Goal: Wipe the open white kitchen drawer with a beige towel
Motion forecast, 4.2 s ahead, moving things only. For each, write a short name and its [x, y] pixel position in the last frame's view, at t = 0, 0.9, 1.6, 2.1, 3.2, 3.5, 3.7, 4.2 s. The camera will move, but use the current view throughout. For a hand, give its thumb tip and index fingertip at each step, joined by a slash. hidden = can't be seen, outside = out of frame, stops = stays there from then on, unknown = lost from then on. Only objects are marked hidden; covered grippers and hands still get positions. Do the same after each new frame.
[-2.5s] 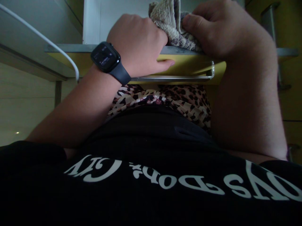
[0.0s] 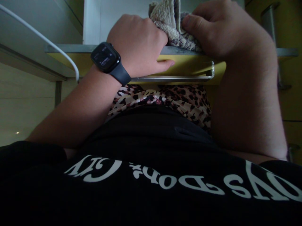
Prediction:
right hand: [184, 22]/[200, 34] [184, 21]/[198, 36] [183, 21]/[197, 37] [184, 22]/[197, 37] [192, 13]/[203, 32] [192, 13]/[202, 32] [191, 14]/[202, 32] [187, 17]/[198, 35]

